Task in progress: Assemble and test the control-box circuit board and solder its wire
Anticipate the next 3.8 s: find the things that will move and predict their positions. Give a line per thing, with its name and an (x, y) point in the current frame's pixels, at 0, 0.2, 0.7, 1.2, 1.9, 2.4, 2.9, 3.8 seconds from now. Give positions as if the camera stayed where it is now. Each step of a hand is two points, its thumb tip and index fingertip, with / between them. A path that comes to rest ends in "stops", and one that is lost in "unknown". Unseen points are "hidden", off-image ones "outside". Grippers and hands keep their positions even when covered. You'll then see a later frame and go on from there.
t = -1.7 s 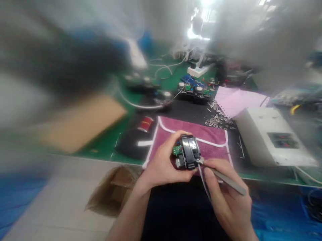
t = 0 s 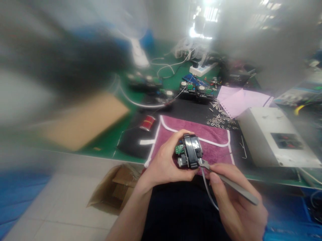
small steel open-end wrench: (229, 182) (229, 179) (223, 179) (224, 180) (224, 177) (224, 177) (224, 177) (236, 181)
right hand: (212, 178)/(211, 172) (212, 176)/(211, 169) (208, 175)/(208, 167) (208, 177)/(208, 168) (210, 174)/(208, 167) (209, 174)/(208, 167) (209, 175)/(208, 167) (220, 174)/(218, 168)

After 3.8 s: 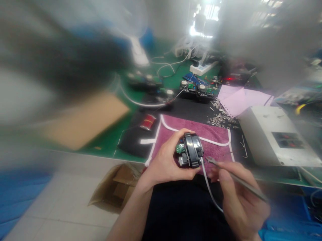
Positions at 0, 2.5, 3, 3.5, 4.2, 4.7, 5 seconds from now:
small steel open-end wrench: (236, 179) hidden hidden hidden (239, 171) (251, 179) (250, 181)

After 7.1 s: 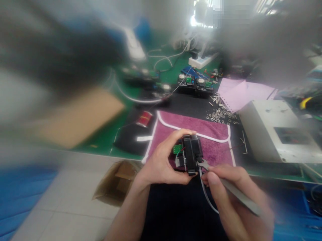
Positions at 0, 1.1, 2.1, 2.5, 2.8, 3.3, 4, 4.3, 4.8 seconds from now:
small steel open-end wrench: (229, 187) (225, 161) (226, 187) (224, 183) (229, 166) (236, 175) (224, 187) (226, 184) (227, 182)
right hand: (211, 179)/(210, 176) (220, 158)/(216, 166) (206, 177)/(202, 172) (206, 175)/(202, 171) (214, 163)/(209, 163) (218, 170)/(215, 167) (208, 177)/(205, 168) (209, 175)/(206, 168) (210, 174)/(207, 167)

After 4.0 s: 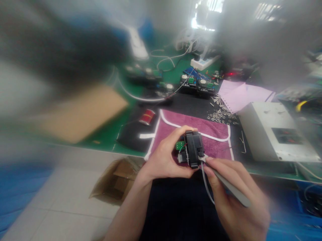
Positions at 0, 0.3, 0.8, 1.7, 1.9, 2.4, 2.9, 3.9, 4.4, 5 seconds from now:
small steel open-end wrench: (225, 181) (227, 178) (227, 176) (231, 179) (228, 180) (226, 175) (229, 165) (226, 173) (229, 167) (228, 165)
right hand: (210, 172)/(207, 164) (211, 170)/(208, 163) (211, 169)/(209, 162) (213, 173)/(213, 167) (211, 171)/(210, 165) (210, 170)/(210, 163) (215, 164)/(215, 158) (210, 168)/(209, 163) (211, 163)/(211, 159) (213, 161)/(212, 157)

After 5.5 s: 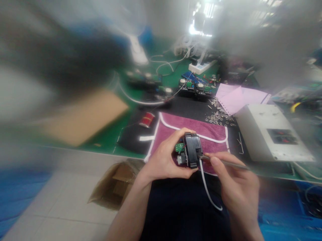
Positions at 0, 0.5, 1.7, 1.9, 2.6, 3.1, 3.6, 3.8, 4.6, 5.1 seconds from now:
small steel open-end wrench: (225, 163) (224, 162) (239, 148) (230, 149) (232, 148) (227, 147) stops
right hand: (211, 161)/(210, 157) (212, 160)/(211, 156) (229, 146)/(229, 145) (222, 148)/(222, 147) (226, 148)/(225, 144) (223, 148)/(224, 143) (223, 147)/(223, 142) (221, 148)/(222, 143) stops

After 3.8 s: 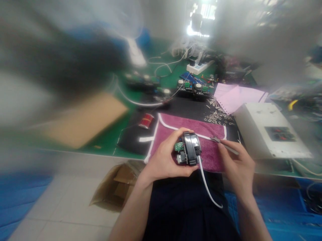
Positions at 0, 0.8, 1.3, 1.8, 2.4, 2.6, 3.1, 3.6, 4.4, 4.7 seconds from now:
small steel open-end wrench: (225, 147) (224, 146) (224, 147) (224, 147) (225, 146) (235, 150) (230, 172) (228, 168) (223, 156) (230, 165)
left hand: (197, 169)/(192, 133) (197, 169)/(192, 133) (197, 169)/(192, 132) (197, 169)/(192, 133) (196, 170)/(193, 133) (196, 172)/(194, 134) (195, 175)/(193, 135) stops
right hand: (220, 147)/(221, 142) (220, 147)/(220, 142) (220, 147)/(220, 143) (220, 147)/(220, 142) (221, 146)/(222, 142) (233, 153)/(234, 149) (221, 172)/(221, 168) (218, 166)/(216, 165) (220, 154)/(212, 154) (223, 165)/(218, 162)

